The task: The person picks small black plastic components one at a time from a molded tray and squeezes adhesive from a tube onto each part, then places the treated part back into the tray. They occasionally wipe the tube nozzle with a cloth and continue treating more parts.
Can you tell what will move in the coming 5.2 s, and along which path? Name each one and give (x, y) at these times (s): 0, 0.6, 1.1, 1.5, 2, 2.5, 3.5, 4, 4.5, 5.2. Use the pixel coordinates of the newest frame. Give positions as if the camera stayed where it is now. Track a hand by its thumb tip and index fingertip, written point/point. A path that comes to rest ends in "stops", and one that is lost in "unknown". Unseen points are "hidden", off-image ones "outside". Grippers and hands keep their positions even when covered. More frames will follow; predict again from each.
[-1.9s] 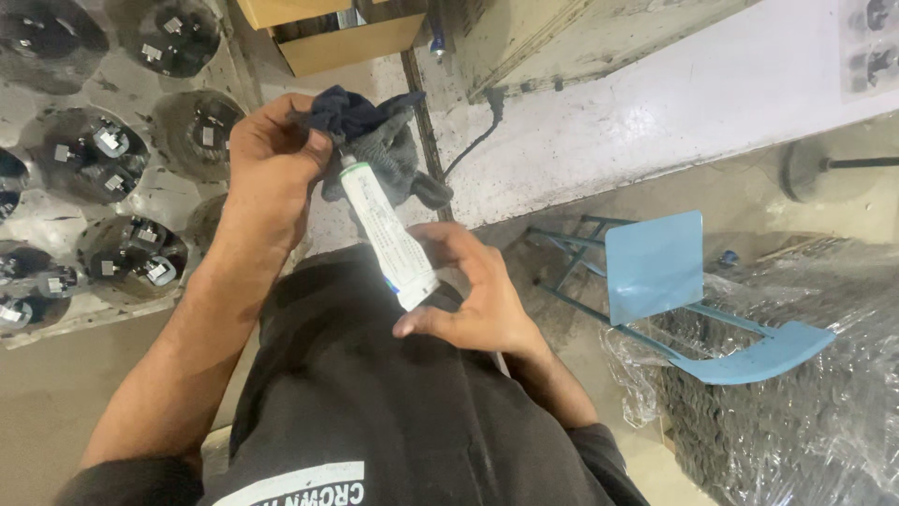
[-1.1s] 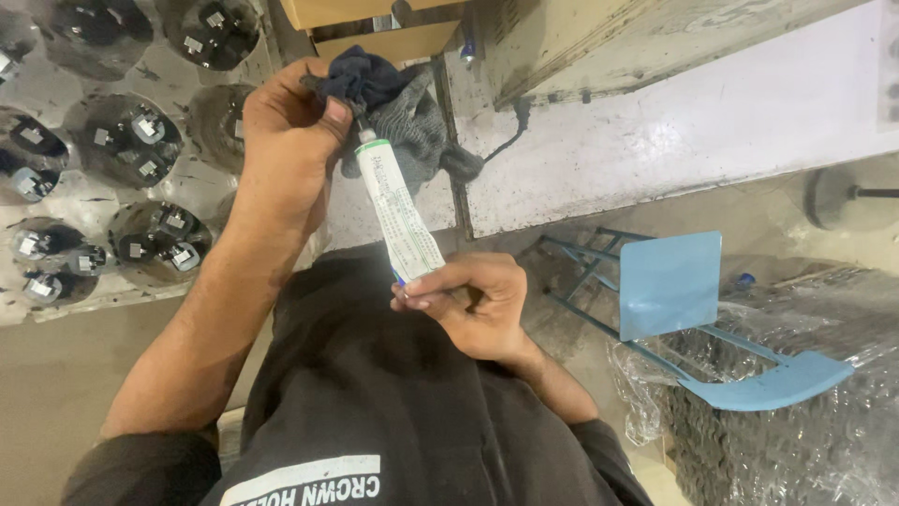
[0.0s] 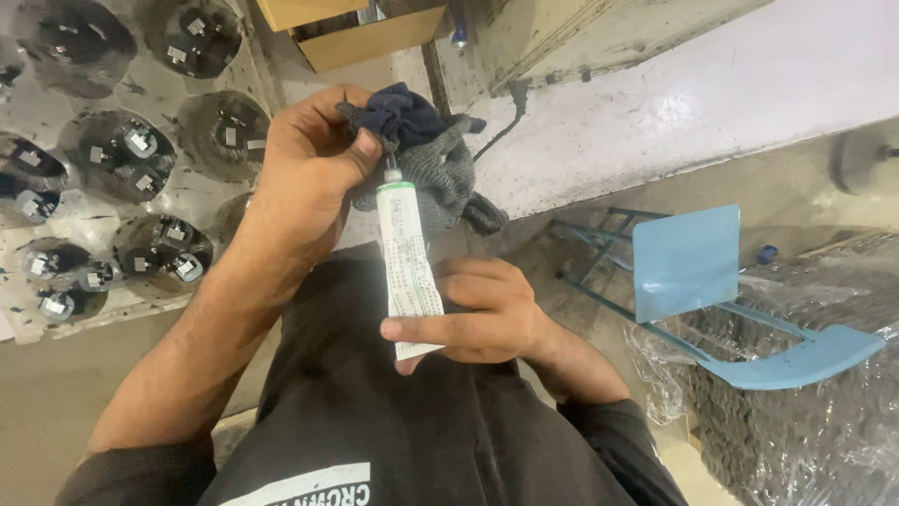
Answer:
white adhesive tube: (407, 264) (445, 229) (499, 180) (507, 165) (530, 127) (445, 121) (240, 247) (149, 285) (115, 292) (100, 286)
dark blue and gray cloth: (423, 152) (427, 136) (444, 127) (457, 167) (437, 104) (421, 109) stops
small black plastic component: (230, 136) (230, 136) (230, 136) (230, 136) (230, 136) (231, 124) outside outside outside outside
left hand: (380, 135)/(386, 118) (400, 133)/(396, 110) (441, 143)/(440, 127) (440, 139)/(444, 132) (358, 137)/(366, 103) (246, 145)/(243, 116) outside outside outside outside
right hand: (397, 360)/(387, 329) (448, 291)/(466, 208) (508, 204)/(527, 180) (521, 172)/(518, 154) (547, 144)/(535, 132) (472, 146)/(457, 115) (251, 273)/(282, 240) (147, 308)/(183, 292) (116, 308)/(144, 302) (97, 305)/(131, 296)

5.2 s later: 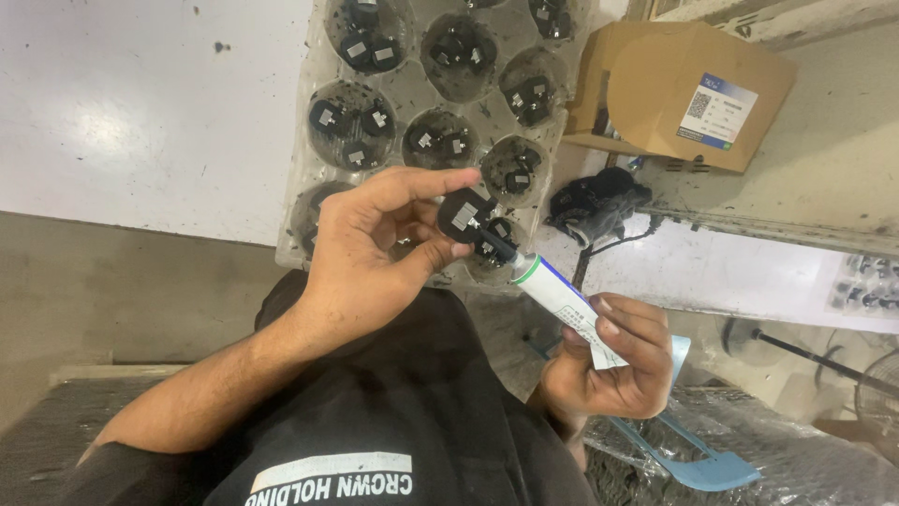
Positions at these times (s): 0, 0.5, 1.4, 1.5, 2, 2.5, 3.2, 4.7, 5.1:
white adhesive tube: (566, 304) (561, 296) (575, 289) (573, 289) (576, 301) (713, 287) (742, 275) (746, 319) (751, 321)
small black plastic component: (464, 216) (466, 220) (483, 234) (483, 234) (478, 241) (489, 163) hidden (547, 178) (547, 178)
small black plastic component: (518, 180) (518, 180) (518, 180) (518, 180) (518, 180) (518, 180) (512, 182) (686, 263) (682, 263)
left hand: (456, 246)/(476, 179) (471, 250)/(480, 184) (473, 256)/(493, 209) (474, 255)/(494, 211) (456, 248)/(495, 224) (491, 180)/(490, 151) (520, 192)/(500, 179) (661, 279)/(688, 235) (661, 281)/(686, 234)
right hand: (573, 319)/(607, 325) (568, 311)/(601, 317) (587, 305)/(618, 315) (585, 301)/(615, 311) (582, 316)/(619, 323) (735, 314)/(760, 310) (767, 295)/(786, 288) (761, 338)/(790, 335) (763, 331)/(788, 336)

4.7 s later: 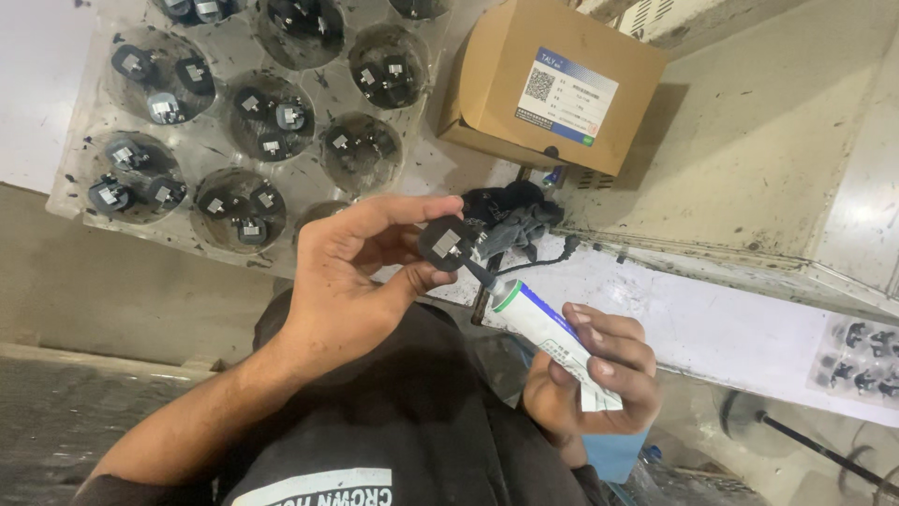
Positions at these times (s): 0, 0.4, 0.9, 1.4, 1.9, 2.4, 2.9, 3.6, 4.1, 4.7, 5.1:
white adhesive tube: (551, 335) (551, 336) (551, 338) (547, 339) (573, 333) (558, 319) (590, 316) (593, 311) (585, 313) (585, 275) (566, 338)
small black plastic component: (447, 243) (449, 245) (448, 245) (449, 247) (464, 259) (462, 258) (387, 199) (355, 177) (357, 179) (360, 181) (364, 184)
small black plastic component: (381, 141) (381, 141) (381, 141) (381, 141) (381, 141) (381, 141) (381, 141) (381, 141) (393, 155) (413, 180) (445, 260)
left hand: (437, 267)/(453, 209) (443, 272)/(460, 210) (442, 272)/(455, 211) (455, 279)/(461, 218) (453, 278)/(471, 234) (449, 272)/(469, 234) (393, 226)/(381, 174) (376, 186)/(339, 177) (386, 141)/(383, 135) (411, 211)/(398, 163) (445, 282)/(437, 217)
right hand: (560, 359)/(602, 362) (560, 349)/(595, 361) (562, 349)/(594, 365) (559, 350)/(591, 362) (585, 358)/(623, 361) (567, 344)/(606, 347) (605, 335)/(641, 341) (609, 337)/(642, 333) (599, 339)/(631, 336) (609, 299)/(628, 268) (577, 362)/(622, 359)

